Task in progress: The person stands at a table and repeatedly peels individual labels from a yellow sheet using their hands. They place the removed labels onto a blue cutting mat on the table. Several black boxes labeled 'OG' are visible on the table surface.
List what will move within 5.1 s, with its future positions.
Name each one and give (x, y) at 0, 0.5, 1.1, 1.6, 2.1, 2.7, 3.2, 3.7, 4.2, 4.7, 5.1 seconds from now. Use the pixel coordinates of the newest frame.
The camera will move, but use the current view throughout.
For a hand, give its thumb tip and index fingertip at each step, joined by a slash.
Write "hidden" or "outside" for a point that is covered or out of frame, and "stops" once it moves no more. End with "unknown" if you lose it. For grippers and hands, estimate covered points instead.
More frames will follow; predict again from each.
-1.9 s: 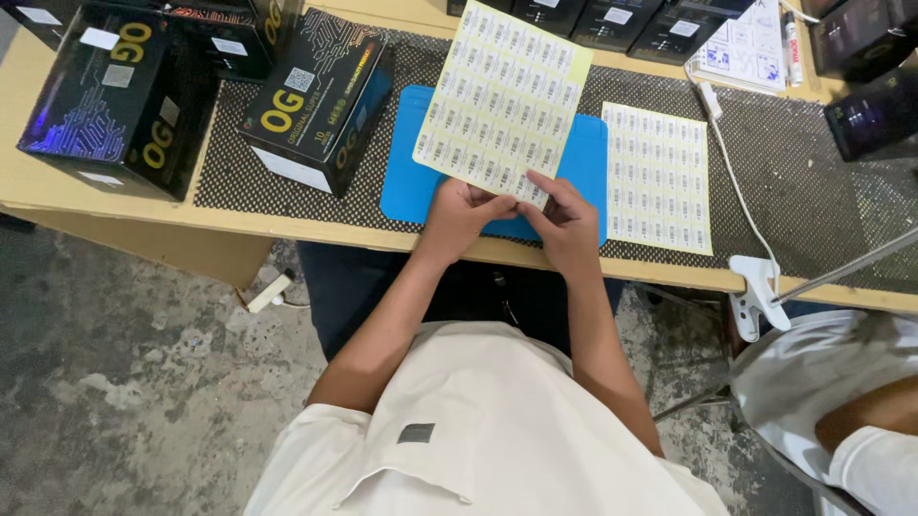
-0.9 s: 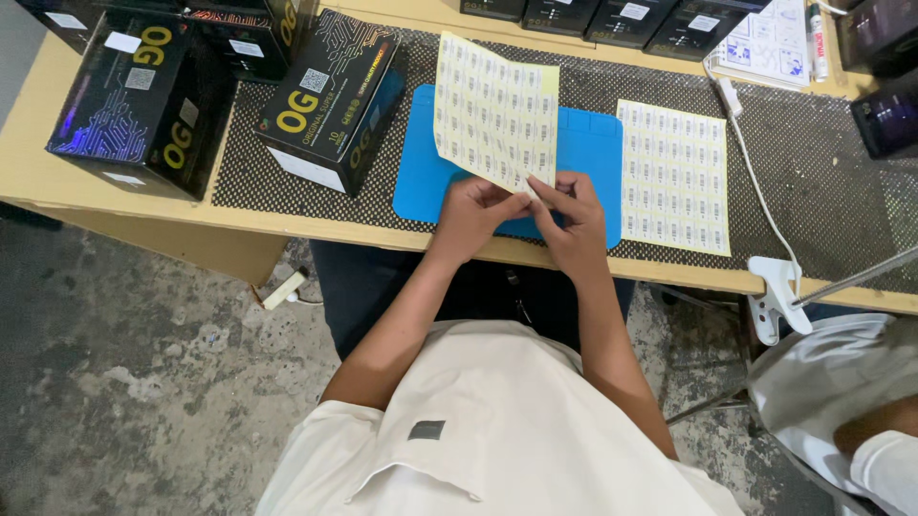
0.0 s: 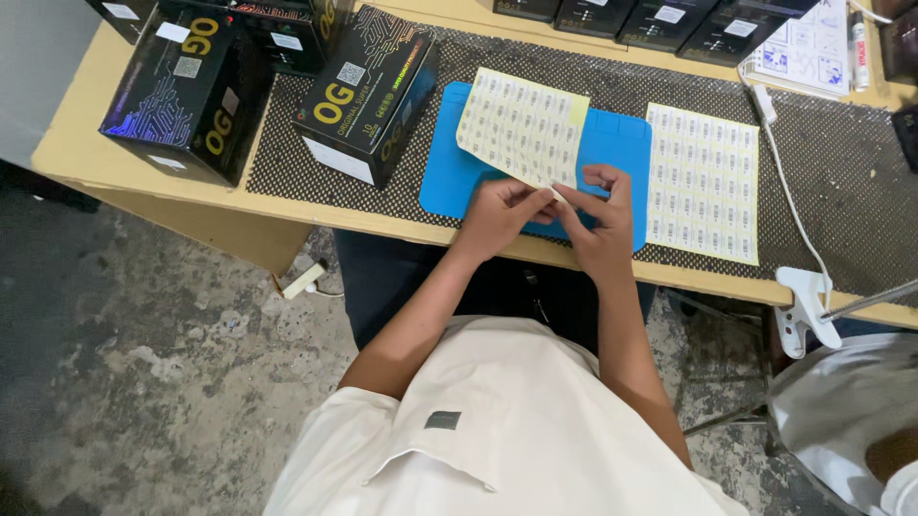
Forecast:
yellow barcode label sheet: (524, 128) (513, 132) (521, 128) (515, 118) (537, 138) (525, 145) stops
small white barcode label pair: (556, 191) (554, 192) (551, 198) (547, 199) (609, 187) (656, 281) (652, 280) (652, 279) (649, 280) stops
left hand: (554, 201)/(555, 207) (560, 204)/(562, 204) (558, 209)/(564, 201) (547, 213)/(552, 208) stops
right hand: (562, 208)/(559, 192) (553, 213)/(555, 197) (557, 215)/(556, 197) (549, 219)/(554, 204) (610, 201)/(615, 197) (656, 295)/(674, 269) (651, 294)/(663, 273) (651, 292)/(652, 279) (644, 298)/(647, 285) (641, 297)/(639, 280) (647, 298)/(638, 284)

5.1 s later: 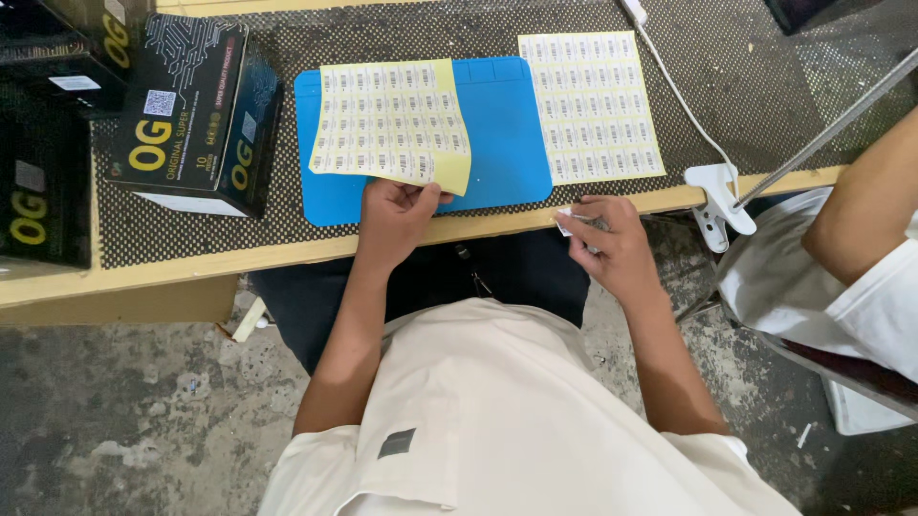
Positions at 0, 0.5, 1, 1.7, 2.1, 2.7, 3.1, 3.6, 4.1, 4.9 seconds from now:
yellow barcode label sheet: (389, 122) (391, 123) (389, 123) (389, 122) (398, 125) (410, 139) (403, 155) (385, 155) (390, 150) (382, 153)
left hand: (437, 191)/(441, 173) (436, 191)/(440, 171) (438, 192)/(441, 175) (437, 192)/(439, 173) (441, 201)/(441, 180) (460, 198)/(457, 173) (458, 197)/(460, 186) (449, 198)/(437, 160) (447, 191)/(440, 157) (443, 202)/(447, 157)
right hand: (573, 240)/(559, 230) (572, 237)/(556, 225) (570, 252)/(587, 200) (569, 248)/(563, 221) (515, 200)/(506, 164) (467, 198)/(475, 159) (473, 194)/(469, 172) (464, 193)/(456, 175) (467, 186)/(453, 164) (473, 194)/(454, 177)

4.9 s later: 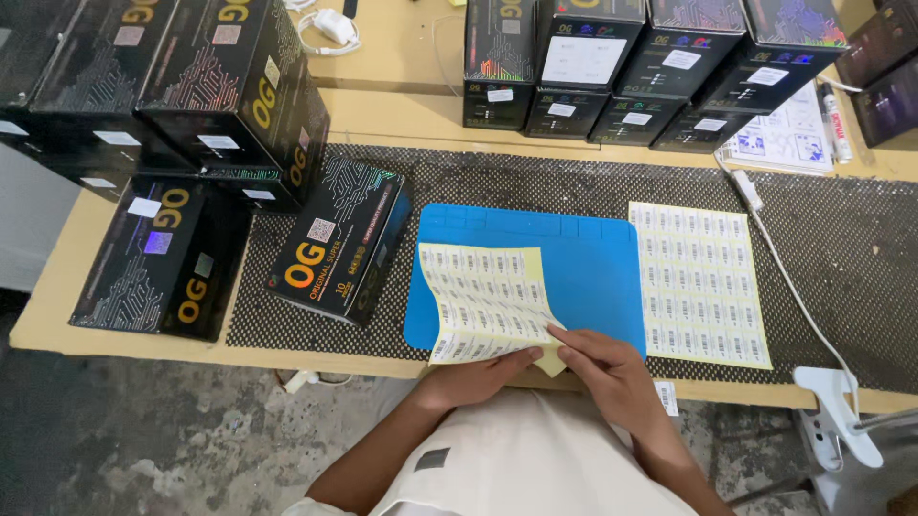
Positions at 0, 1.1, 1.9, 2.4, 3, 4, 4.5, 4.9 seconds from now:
yellow barcode label sheet: (489, 304) (506, 312) (514, 299) stops
small white barcode label pair: (552, 327) (566, 349) (668, 387) (658, 395) (657, 402) stops
left hand: (540, 367)/(551, 323) (535, 377)/(551, 348) (539, 368)/(554, 342) (534, 364)/(549, 332) stops
right hand: (567, 358)/(551, 336) (571, 371)/(572, 361) (654, 394)/(661, 365) (636, 406)/(649, 364) (634, 407)/(639, 386) (628, 419)/(632, 398) (659, 409)/(643, 382) (662, 414)/(641, 383)

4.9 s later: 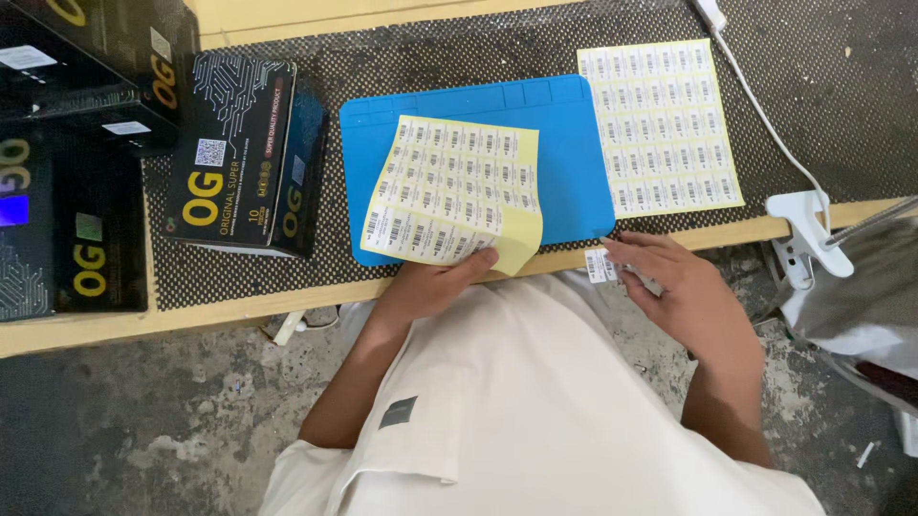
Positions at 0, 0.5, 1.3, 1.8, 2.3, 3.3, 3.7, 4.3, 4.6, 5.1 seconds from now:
yellow barcode label sheet: (456, 192) (458, 196) (449, 200) (526, 182) (515, 183) (503, 197) (501, 191) (485, 201) stops
small white barcode label pair: (628, 269) hidden hidden (611, 286) stops
small white barcode label pair: hidden hidden hidden hidden hidden (585, 202) (582, 204) (566, 202) (569, 199) (571, 195)
left hand: (488, 260)/(493, 219) (494, 262)/(500, 219) (502, 276)/(519, 260) (412, 307)/(480, 259) (473, 264)/(483, 234) (470, 269)/(485, 234) (460, 263)/(483, 249) (464, 259)/(484, 244) (462, 261)/(484, 241) (460, 265)/(481, 238)
right hand: (630, 281)/(605, 255) (628, 291)/(597, 264) (536, 244)/(534, 186) (601, 221)/(601, 188) (594, 224)/(586, 202) (584, 236)/(582, 212) (583, 240)/(570, 211) (578, 226)/(562, 202) (572, 244)/(565, 197) (573, 221)/(584, 196)

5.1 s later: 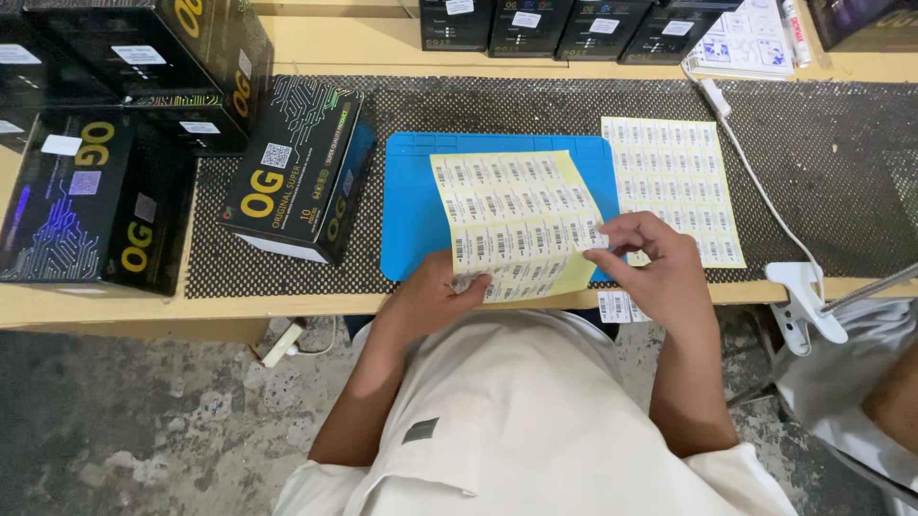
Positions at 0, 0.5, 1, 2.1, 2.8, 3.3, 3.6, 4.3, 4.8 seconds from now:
yellow barcode label sheet: (519, 225) (519, 217) (528, 234) (519, 238) (501, 235) (476, 220) stops
small white barcode label pair: (595, 235) (587, 225) (597, 246) (577, 250) (650, 280) (659, 293) stops
left hand: (490, 283)/(512, 261) (492, 275)/(510, 267) (491, 287)/(514, 264) (488, 288)/(510, 260) (473, 271)/(482, 243) (457, 261)/(458, 237) stops
right hand: (595, 259)/(607, 237) (586, 259)/(597, 231) (592, 272)/(591, 240) (601, 261)/(596, 256) (670, 297)/(678, 286) (597, 333)/(611, 295) (593, 321)/(609, 283) (592, 322)/(609, 285) (588, 322)/(597, 291)

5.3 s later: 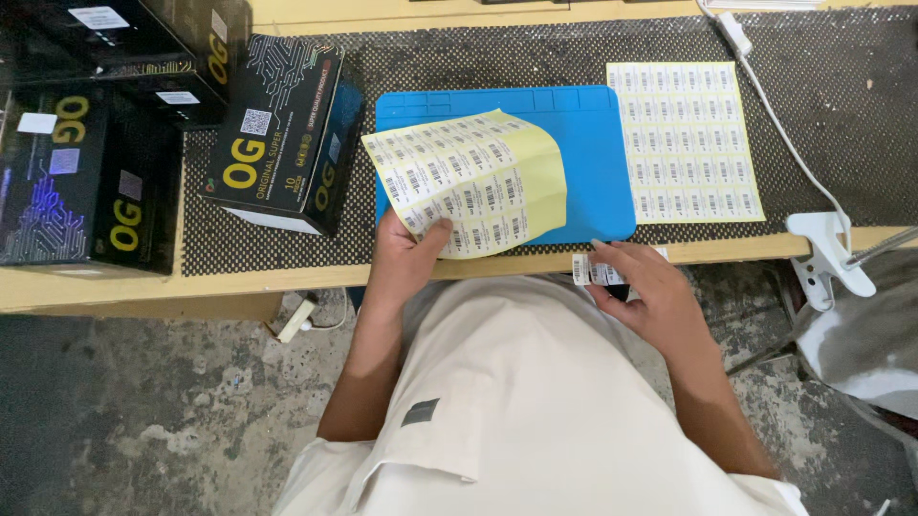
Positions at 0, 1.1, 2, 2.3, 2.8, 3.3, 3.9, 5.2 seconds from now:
yellow barcode label sheet: (470, 182) (480, 185) (473, 161) (495, 178) (508, 204) (504, 211) (509, 205) (419, 198)
small white barcode label pair: (658, 254) (640, 271) (638, 275) (638, 275) (638, 275) (638, 275) (638, 275) hidden
small white barcode label pair: hidden hidden hidden hidden (590, 189) (587, 202) (588, 188) (656, 255)
left hand: (451, 229)/(454, 203) (454, 224)/(461, 189) (459, 236)/(466, 208) (463, 262)/(473, 227) (470, 291)/(481, 252) (467, 270)/(479, 244) (461, 264)/(481, 239) (394, 255)/(397, 235)
right hand: (589, 290)/(595, 251) (593, 298)/(574, 265) (580, 320)/(568, 277) (636, 288)/(653, 206) (568, 235)/(583, 176) (569, 238)/(572, 195) (576, 214)/(590, 192) (553, 280)/(549, 256)

